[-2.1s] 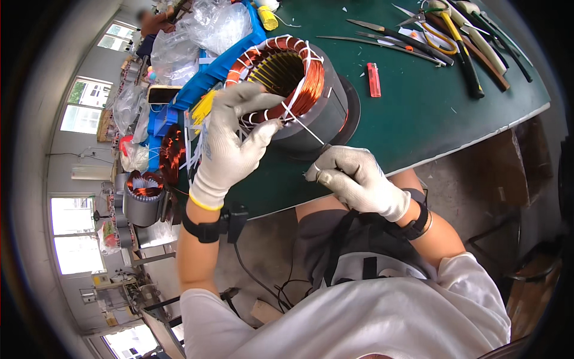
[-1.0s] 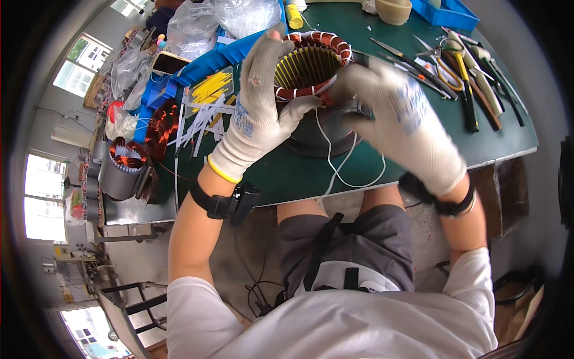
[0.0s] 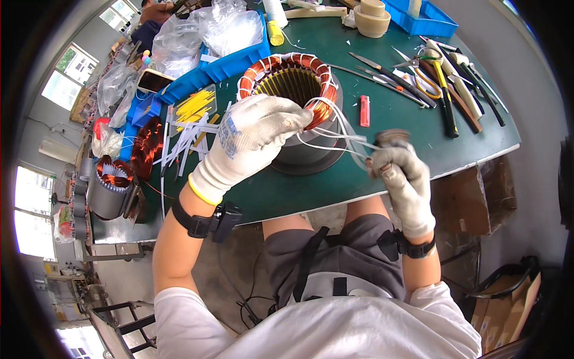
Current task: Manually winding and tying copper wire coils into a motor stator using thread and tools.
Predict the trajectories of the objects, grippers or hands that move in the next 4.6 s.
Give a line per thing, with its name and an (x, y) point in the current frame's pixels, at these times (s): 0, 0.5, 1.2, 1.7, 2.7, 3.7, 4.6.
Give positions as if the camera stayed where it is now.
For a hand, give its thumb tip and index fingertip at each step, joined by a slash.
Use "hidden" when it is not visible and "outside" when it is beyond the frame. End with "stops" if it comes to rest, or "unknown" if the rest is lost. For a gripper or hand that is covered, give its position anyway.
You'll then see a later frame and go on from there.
white binding thread: (343, 135) (362, 158) (305, 165) (329, 142) (327, 181) (326, 133) (395, 148)
left hand: (289, 132)/(307, 121) (283, 135)/(304, 124) (284, 127)/(300, 123) (315, 143)/(305, 107) (300, 135)/(305, 84) (308, 132)/(302, 82) (297, 142)/(297, 118)
right hand: (397, 168)/(381, 148) (437, 154)/(438, 136) (346, 137)/(326, 144) (349, 178)/(334, 179) (330, 150)/(321, 99) (352, 148)/(349, 137) (498, 180)/(495, 171)

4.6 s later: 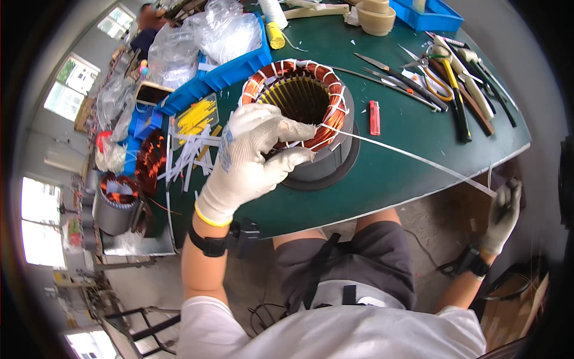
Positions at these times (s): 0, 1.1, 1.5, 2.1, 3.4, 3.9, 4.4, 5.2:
white binding thread: (408, 154) (354, 223) (368, 166) (331, 184) (358, 182) (354, 170) (340, 174) (361, 147)
metal lacing needle: hidden hidden hidden hidden (382, 128) (394, 143) (339, 93) (400, 143)
left hand: (308, 159)/(307, 134) (314, 156)/(302, 141) (315, 155)/(302, 134) (308, 148)/(208, 85) (311, 152)/(309, 100) (319, 154)/(308, 96) (322, 157)/(324, 107) (322, 155)/(315, 107)
right hand: (511, 187)/(508, 177) (333, 172)/(308, 176) (393, 183)/(380, 175) (346, 162)/(317, 123) (413, 133)/(383, 116) (413, 126)/(394, 108) (358, 89)/(348, 77) (422, 147)/(413, 137)

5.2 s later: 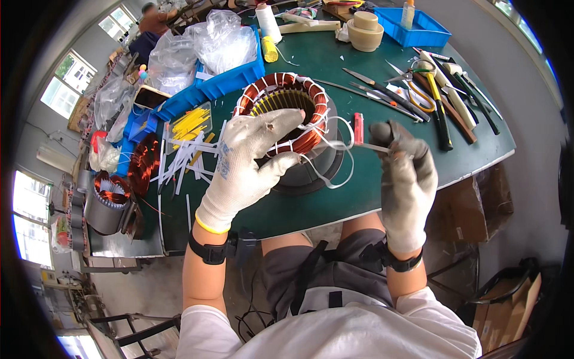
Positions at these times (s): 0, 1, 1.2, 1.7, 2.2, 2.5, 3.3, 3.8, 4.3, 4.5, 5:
white binding thread: (339, 153) (370, 175) (345, 187) (319, 197) (315, 182) (316, 203) (289, 182) (314, 169) (369, 138) (327, 169) (334, 183)
left hand: (303, 161)/(298, 117) (298, 161)/(294, 106) (296, 156)/(297, 116) (297, 156)/(304, 131) (297, 154)/(300, 117) (296, 161)/(308, 136) (290, 163)/(291, 143) (291, 163)/(296, 139) (291, 159)/(289, 139) (284, 161)/(285, 141) (288, 157)/(281, 103)
right hand: (394, 150)/(387, 142) (409, 236)/(409, 230) (385, 230)/(386, 217) (331, 172)/(326, 162) (335, 211)/(328, 198) (342, 251)/(334, 237) (310, 160)/(287, 155) (347, 218)/(323, 214) (416, 159)/(406, 137) (371, 151)/(343, 124) (326, 132)/(336, 85)

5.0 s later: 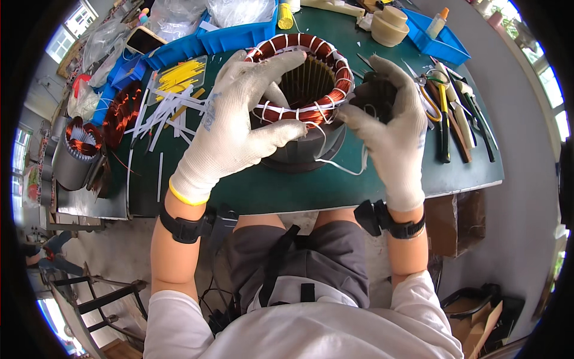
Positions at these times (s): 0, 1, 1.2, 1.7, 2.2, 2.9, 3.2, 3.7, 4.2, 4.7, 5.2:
white binding thread: (343, 168) (323, 156) (327, 152) (336, 144) (361, 144) (337, 122) (343, 151) (321, 132) (362, 155) (345, 172) (328, 127)
metal lacing needle: hidden hidden hidden hidden hidden hidden hidden hidden (298, 173) (299, 158) hidden
red lighter: (365, 117) (365, 117) (365, 117) (365, 117) (365, 117) (365, 117) (365, 117) (365, 117) (365, 117) (365, 117) (382, 119)
left hand: (295, 128)/(305, 65) (300, 128)/(283, 48) (299, 123)/(286, 47) (303, 127)/(283, 52) (305, 128)/(290, 57) (300, 130)/(298, 68) (304, 135)/(303, 107) (294, 138)/(300, 112) (303, 180)/(296, 158) (288, 163)/(301, 155) (325, 140)/(317, 141)
right hand: (344, 110)/(367, 65) (321, 115)/(309, 99) (305, 120)/(298, 111) (366, 167)/(359, 153) (395, 191)/(386, 169) (345, 136)/(362, 108) (354, 169)/(336, 158) (289, 190)/(281, 188) (383, 201)/(382, 172) (366, 135)/(363, 118) (376, 129)/(373, 119)

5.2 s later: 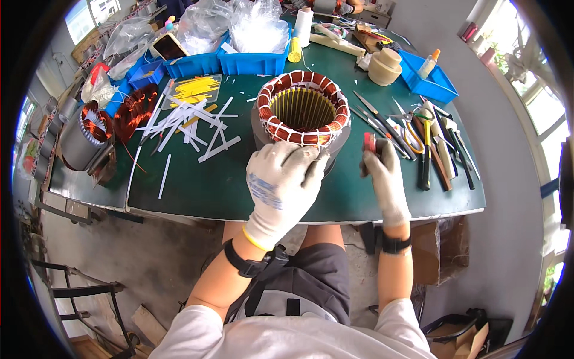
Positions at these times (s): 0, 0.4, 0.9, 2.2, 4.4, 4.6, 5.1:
white binding thread: (321, 146) (328, 182) (325, 183) (308, 160) (313, 164) stops
red lighter: (369, 148) (330, 168) (330, 169) (320, 166) (318, 171) stops
left hand: (318, 158)/(312, 157) (347, 244)/(344, 237) (346, 243)/(344, 234) (289, 178)/(296, 167) (300, 184)/(307, 173) stops
right hand: (362, 156)/(360, 148) (304, 166)/(331, 158) (305, 163)/(330, 159) (301, 163)/(323, 158) (294, 170)/(317, 161) stops

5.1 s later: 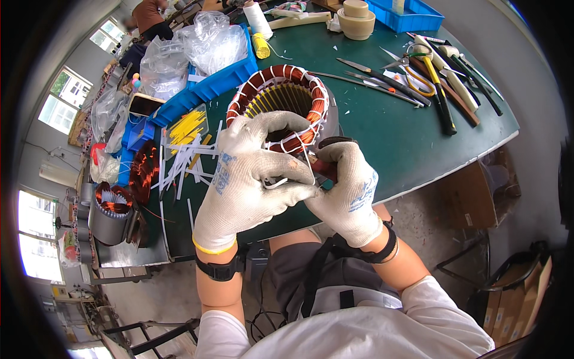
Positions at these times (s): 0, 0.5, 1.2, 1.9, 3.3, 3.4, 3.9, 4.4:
white binding thread: (309, 165) (309, 164) (313, 174) (227, 228) (429, 214) (428, 216) (475, 220) hidden
metal lacing needle: hidden hidden hidden (243, 191) (360, 227) (364, 229) (363, 225) (361, 221)
red lighter: (324, 167) (324, 166) (322, 165) (367, 125) (409, 114) stops
left hand: (305, 193)/(305, 180) (306, 193)/(305, 180) (307, 207)/(307, 186) (247, 211)/(246, 210) (367, 209)/(381, 220) (366, 208)/(381, 220) (367, 225)/(368, 233) (383, 239)/(383, 239)
right hand: (300, 174)/(317, 157) (298, 175)/(317, 158) (295, 173)/(319, 157) (342, 137)/(358, 118) (503, 186)/(495, 175) (507, 185)/(500, 174) (553, 182)/(550, 174) (540, 181)/(546, 175)

